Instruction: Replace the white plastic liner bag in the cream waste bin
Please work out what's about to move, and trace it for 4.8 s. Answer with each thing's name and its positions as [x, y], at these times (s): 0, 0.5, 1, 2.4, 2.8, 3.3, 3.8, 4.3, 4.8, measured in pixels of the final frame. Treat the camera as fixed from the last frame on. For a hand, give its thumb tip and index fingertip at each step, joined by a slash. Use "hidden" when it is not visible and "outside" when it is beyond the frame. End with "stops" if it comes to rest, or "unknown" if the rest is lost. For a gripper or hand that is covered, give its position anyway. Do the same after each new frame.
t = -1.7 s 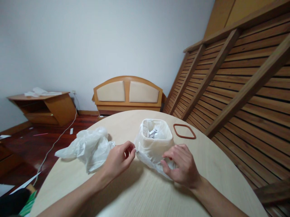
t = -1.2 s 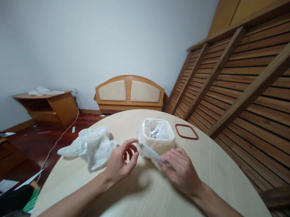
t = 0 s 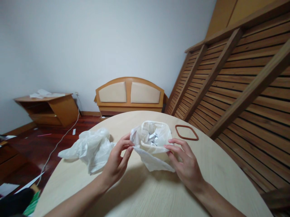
white plastic liner bag with trash: [153, 146] [150, 154] [152, 156] [146, 143] [149, 147] [148, 148] [156, 145] [157, 143] [160, 143]
left hand: [131, 146]/[134, 148] [144, 169]/[148, 171] [151, 185]/[156, 188] [142, 159]/[146, 161] [142, 161]/[145, 164] [141, 163]/[144, 165] [138, 155]/[142, 156] [139, 153]/[144, 153] [139, 152]/[144, 150]
right hand: [169, 149]/[165, 147] [163, 167]/[155, 165] [175, 162]/[165, 155] [169, 173]/[158, 166] [173, 140]/[173, 135] [170, 140]/[169, 140] [187, 134]/[185, 133] [192, 133]/[193, 128] [193, 130]/[193, 129]

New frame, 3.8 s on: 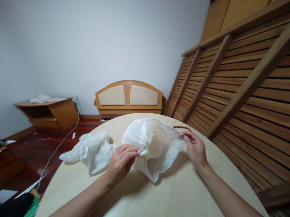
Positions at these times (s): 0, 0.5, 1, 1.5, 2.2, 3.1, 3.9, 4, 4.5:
white plastic liner bag with trash: [153, 146] [155, 143] [158, 143] [161, 145] [153, 147] [150, 138] [143, 145] stops
left hand: [135, 155]/[139, 156] [136, 153]/[141, 153] [137, 152]/[141, 149] [140, 151]/[146, 147] [122, 138]/[127, 136] [104, 137]/[110, 136] [116, 167]/[124, 168] [121, 169]/[130, 169] [126, 171]/[124, 178]
right hand: [183, 134]/[181, 133] [187, 133]/[188, 128] [188, 130]/[189, 130] [193, 140]/[190, 136] [181, 144]/[174, 142] [201, 135]/[201, 132] [170, 147]/[167, 136] [169, 148]/[165, 137] [171, 145]/[167, 145]

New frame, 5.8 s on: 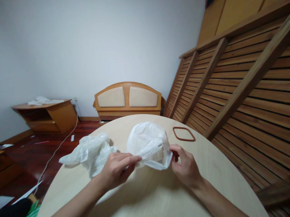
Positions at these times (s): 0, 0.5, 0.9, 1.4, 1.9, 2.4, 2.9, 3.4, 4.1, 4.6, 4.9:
white plastic liner bag with trash: [148, 145] [149, 148] [147, 149] [148, 150] [159, 142] [160, 136] [157, 146] [156, 148] [156, 147] [158, 141] [157, 131]
cream waste bin: [150, 149] [150, 149] [150, 149] [150, 149] [150, 149] [151, 151] [144, 145] stops
left hand: [134, 161]/[141, 159] [155, 184]/[152, 167] [137, 161]/[142, 159] [157, 192]/[165, 188] [138, 163]/[147, 153] [138, 154]/[144, 141] [140, 156]/[144, 156] [141, 156]/[141, 160] [144, 166]/[148, 155] [142, 156]/[145, 158] [143, 142]/[143, 145]
right hand: [171, 154]/[167, 151] [155, 172]/[151, 168] [156, 170]/[155, 162] [154, 166]/[149, 152] [168, 149]/[173, 136] [180, 145]/[171, 138] [167, 153]/[170, 136] [177, 151]/[166, 148] [167, 157]/[166, 157] [176, 148]/[167, 142] [168, 134]/[161, 117]

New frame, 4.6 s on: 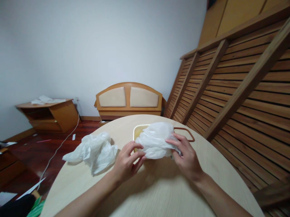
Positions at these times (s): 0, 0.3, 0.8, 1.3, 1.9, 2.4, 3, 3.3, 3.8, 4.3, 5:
white plastic liner bag with trash: [157, 140] [156, 131] [164, 133] [166, 135] [159, 136] [166, 145] [158, 138] [158, 133] [163, 122] [174, 123] [163, 160]
cream waste bin: [144, 141] [144, 143] [147, 143] [147, 141] [148, 142] [148, 144] [148, 144] [148, 144] [149, 144] [146, 133] [145, 129]
left hand: [142, 155]/[144, 156] [143, 141]/[143, 144] [149, 136]/[149, 128] [157, 139]/[160, 135] [156, 138]/[158, 131] [156, 131]/[155, 128] [154, 125]/[155, 123] [156, 129]/[152, 119] [158, 139]/[150, 114] [148, 130]/[143, 122] [171, 158]/[165, 129]
right hand: [175, 147]/[166, 142] [167, 134]/[161, 118] [178, 139]/[169, 124] [179, 137]/[165, 135] [158, 141]/[153, 128] [161, 129]/[156, 130] [153, 127]/[153, 122] [156, 123]/[157, 120] [176, 110]/[179, 107] [188, 107]/[191, 102] [163, 133]/[162, 131]

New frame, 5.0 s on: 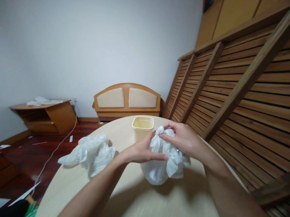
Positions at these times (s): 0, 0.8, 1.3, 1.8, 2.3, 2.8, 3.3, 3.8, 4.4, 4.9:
white plastic liner bag with trash: [161, 162] [152, 164] [148, 162] [149, 161] [148, 159] [149, 163] [151, 163] [157, 163] [148, 162] [133, 161]
left hand: [169, 160]/[163, 130] [146, 152]/[145, 145] [151, 169]/[139, 141] [138, 168]/[140, 150] [146, 168]/[141, 149] [136, 171]/[143, 159] [149, 171]/[148, 155] [156, 178]/[156, 152] [149, 169]/[145, 162] [157, 172]/[157, 154]
right hand: [160, 134]/[160, 132] [171, 150]/[167, 145] [161, 163]/[152, 143] [174, 157]/[161, 146] [166, 163]/[157, 142] [161, 170]/[146, 157] [164, 172]/[149, 163] [172, 167]/[162, 161] [188, 157]/[182, 157] [165, 174]/[158, 149]

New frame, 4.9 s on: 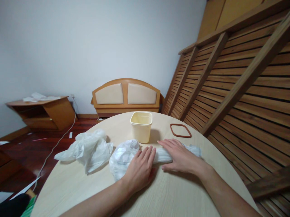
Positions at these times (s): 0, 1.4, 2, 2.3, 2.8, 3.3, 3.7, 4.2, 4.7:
white plastic liner bag with trash: [131, 157] [127, 162] [123, 165] [122, 165] [125, 173] [125, 173] [127, 174] [126, 174] [128, 172]
left hand: [155, 167]/[155, 149] [144, 160]/[149, 143] [152, 148]/[147, 153] [147, 133]/[145, 137] [148, 144]/[154, 133] [150, 143]/[151, 129] [149, 148]/[152, 136] [148, 161]/[156, 143] [154, 150]/[151, 149]
right hand: [164, 169]/[157, 144] [166, 151]/[160, 147] [164, 155]/[157, 147] [161, 152]/[158, 150] [164, 148]/[152, 144] [155, 151]/[149, 150] [156, 153]/[149, 153] [156, 154]/[148, 155] [159, 150]/[153, 147]

